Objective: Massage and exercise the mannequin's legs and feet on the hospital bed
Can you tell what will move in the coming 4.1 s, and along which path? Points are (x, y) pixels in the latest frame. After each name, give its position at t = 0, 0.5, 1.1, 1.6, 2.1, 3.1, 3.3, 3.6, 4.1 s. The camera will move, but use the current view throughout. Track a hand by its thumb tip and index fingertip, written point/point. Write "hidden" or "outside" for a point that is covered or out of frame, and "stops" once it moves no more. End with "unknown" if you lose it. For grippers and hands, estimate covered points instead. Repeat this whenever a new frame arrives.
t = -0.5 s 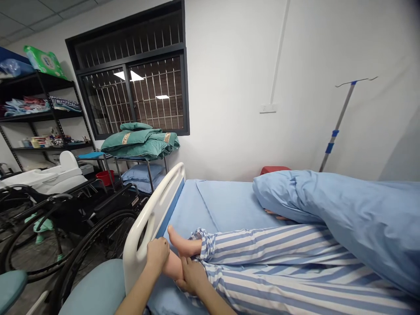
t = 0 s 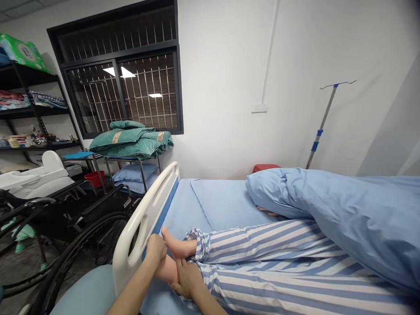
right hand: (173, 285)/(177, 265) (174, 285)/(178, 267) (174, 285)/(177, 268) (173, 285)/(177, 266) (173, 284)/(177, 266) (178, 261)/(178, 242) stops

